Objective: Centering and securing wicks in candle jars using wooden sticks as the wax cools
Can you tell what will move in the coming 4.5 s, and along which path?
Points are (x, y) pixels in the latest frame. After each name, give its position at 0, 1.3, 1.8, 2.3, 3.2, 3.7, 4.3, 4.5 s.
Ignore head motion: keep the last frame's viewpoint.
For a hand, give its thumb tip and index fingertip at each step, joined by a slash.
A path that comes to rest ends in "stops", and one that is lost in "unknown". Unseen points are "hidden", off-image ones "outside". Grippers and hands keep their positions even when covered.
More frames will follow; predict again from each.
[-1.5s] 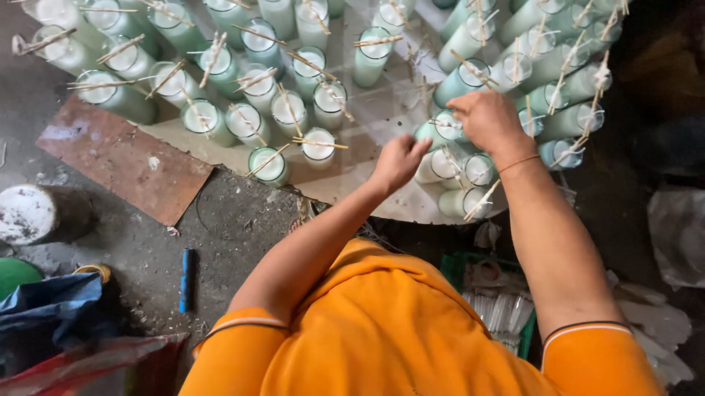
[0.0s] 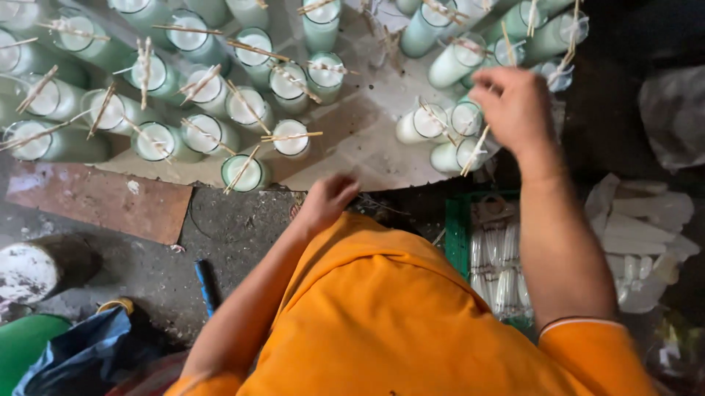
white candle jar: (423, 123) (344, 122) stops
left hand: (360, 186)/(357, 187) (361, 128)/(333, 112) (457, 144)/(440, 155) (457, 125)/(446, 137) (457, 125)/(450, 137) (476, 154)/(455, 171) (465, 162)/(456, 175) (467, 161)/(458, 176)
right hand: (472, 91)/(472, 74) (507, 115)/(508, 106) (474, 124)/(472, 117) (469, 119)/(475, 116) (472, 121)/(472, 120) (494, 152)/(492, 146) (475, 158)/(481, 156) (480, 152)/(485, 156)

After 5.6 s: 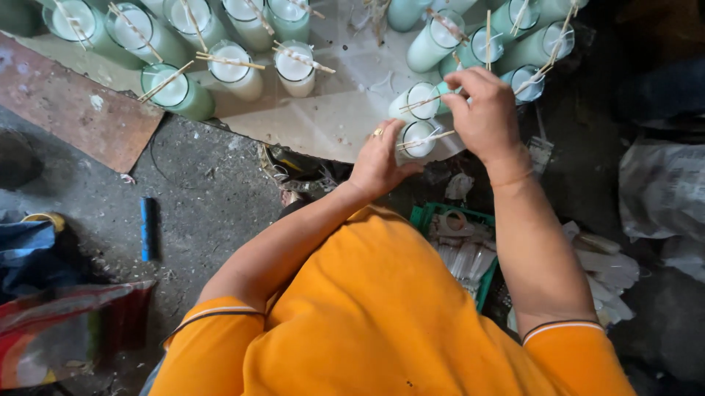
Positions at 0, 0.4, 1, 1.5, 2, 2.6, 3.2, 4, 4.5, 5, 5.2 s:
white candle jar: (418, 102) (418, 102) (413, 106) (396, 110) (290, 119) stops
white candle jar: (416, 140) (419, 139) (413, 156) (236, 125) (228, 111) stops
left hand: (421, 169)/(404, 123) (413, 164)/(403, 123) (409, 174)/(399, 137) (249, 136)/(208, 119) (242, 140)/(194, 123) (251, 118)/(251, 133) (260, 119)/(254, 131) (260, 118)/(263, 124) (272, 117)/(273, 119) (314, 109)/(311, 95) (419, 89)/(409, 61)
right hand: (448, 94)/(445, 83) (427, 108)/(430, 73) (414, 116)/(413, 75) (389, 132)/(383, 74) (278, 143)/(257, 91) (271, 111)/(271, 109) (270, 109)/(267, 94) (265, 119)/(244, 105) (280, 113)/(274, 113) (416, 105)/(416, 83) (490, 118)/(495, 99)

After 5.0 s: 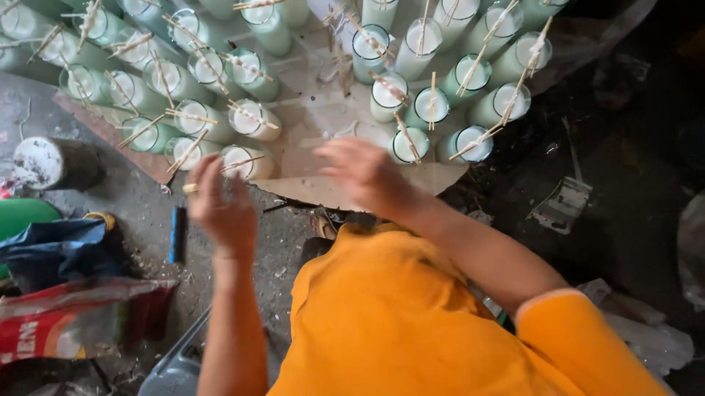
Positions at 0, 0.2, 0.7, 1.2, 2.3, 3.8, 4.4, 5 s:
pale candle jar: (388, 96) (388, 96) (384, 102) (329, 174) (316, 173) (313, 125) (284, 53) (288, 56)
left hand: (236, 168)/(226, 157) (350, 148)/(335, 124) (398, 122)/(376, 82) (322, 196)/(334, 158) (319, 179)/(322, 195) (281, 214)/(285, 221) (277, 240)/(278, 250) (386, 188)/(366, 146)
right hand: (323, 169)/(315, 152) (400, 184)/(402, 168) (423, 204)/(422, 192) (339, 185)/(331, 175) (321, 166)/(320, 170) (313, 143)/(290, 106) (277, 80)/(270, 28) (445, 141)/(450, 125)

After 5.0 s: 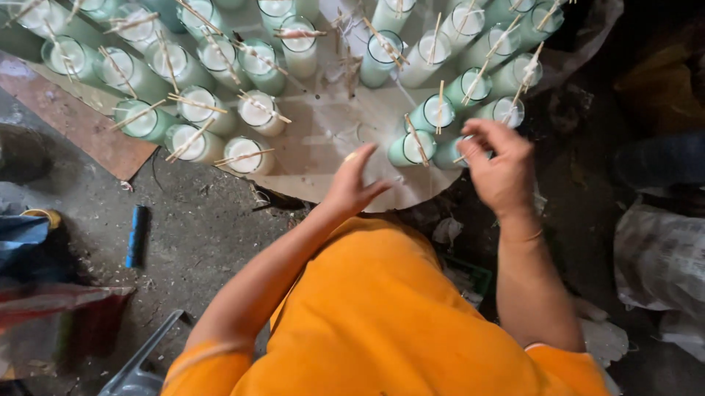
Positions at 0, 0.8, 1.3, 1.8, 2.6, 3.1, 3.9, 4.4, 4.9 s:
green candle jar: (413, 148) (351, 139) (319, 97) (315, 91) stops
blue-green candle jar: (434, 113) (434, 113) (426, 119) (380, 151) (371, 163) (371, 163) (371, 163) (374, 164) (313, 154)
left hand: (393, 184)/(376, 143) (372, 159)/(347, 137) (340, 110)/(303, 89) (335, 148)/(303, 133) (362, 157)/(358, 154) (363, 158)/(358, 161) (363, 157)/(358, 160) (381, 196)/(358, 147) (328, 166)/(300, 143)
right hand: (458, 140)/(465, 126) (427, 155)/(430, 143) (425, 137)/(430, 126) (397, 163)/(401, 172) (371, 164)/(374, 161) (371, 165)/(377, 165) (371, 162)/(377, 163) (404, 160)/(403, 148) (404, 200)/(406, 189)

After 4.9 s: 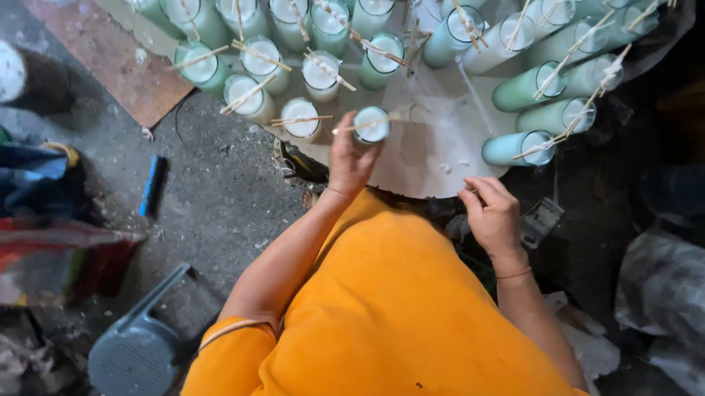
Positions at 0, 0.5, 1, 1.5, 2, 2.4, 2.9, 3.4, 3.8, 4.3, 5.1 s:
light blue candle jar: (522, 148) (522, 148) (532, 151) (451, 150) (428, 148) (431, 143) (433, 143) (428, 143) (425, 145) (351, 158) (347, 153)
white candle jar: (502, 42) (502, 42) (502, 42) (502, 42) (502, 42) (502, 42) (502, 42) (502, 42) (502, 42) (502, 42) (468, 119)
left hand: (383, 141)/(360, 113) (381, 161)/(347, 138) (534, 179)/(519, 132) (462, 164)/(437, 138) (427, 162)/(403, 153) (418, 147)/(414, 157) (418, 147)/(415, 157) (419, 148)/(416, 159) (444, 153)/(408, 134) (378, 157)/(335, 151) (423, 173)/(409, 168)
right hand: (459, 188)/(464, 178) (554, 176)/(562, 166) (590, 156)/(598, 143) (543, 156)/(544, 143) (435, 152)/(435, 145) (447, 138)/(449, 143) (453, 146)/(460, 144) (433, 138)/(446, 133) (477, 98)/(476, 87) (540, 53)/(544, 38) (491, 130)/(502, 135)

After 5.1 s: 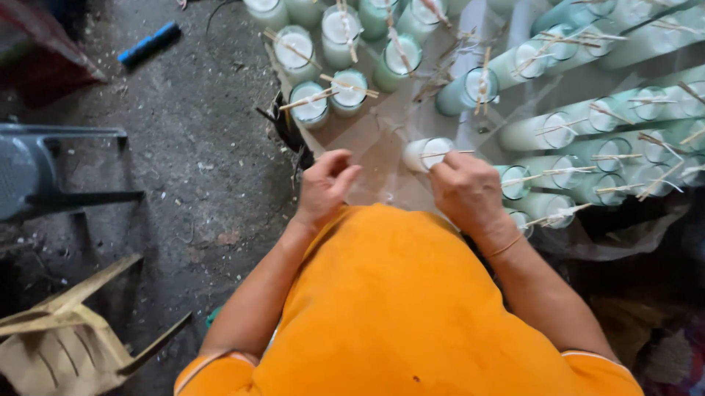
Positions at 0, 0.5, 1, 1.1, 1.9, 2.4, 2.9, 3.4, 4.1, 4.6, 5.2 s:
white candle jar: (431, 155) (424, 158) (424, 158) (424, 158) (424, 158) (424, 161) (334, 147) (330, 139) stops
green candle jar: (511, 181) (511, 181) (511, 181) (511, 181) (511, 181) (504, 183) (502, 181) (432, 169) stops
left hand: (360, 167)/(351, 154) (415, 156)/(409, 153) (414, 158)/(411, 157) (415, 157)/(411, 156) (417, 156)/(410, 154) (423, 181)/(414, 143) (345, 162)/(318, 137) (348, 182)/(324, 168) (426, 170)/(420, 187) stops
right hand: (439, 174)/(443, 184) (430, 158)/(431, 147) (434, 155)/(433, 160) (434, 155)/(434, 158) (454, 162)/(444, 162) (494, 198)/(509, 191) (502, 198)/(510, 199) (429, 185)/(437, 189) (440, 172)/(444, 172) (446, 179)/(443, 180) (442, 171)/(458, 177)

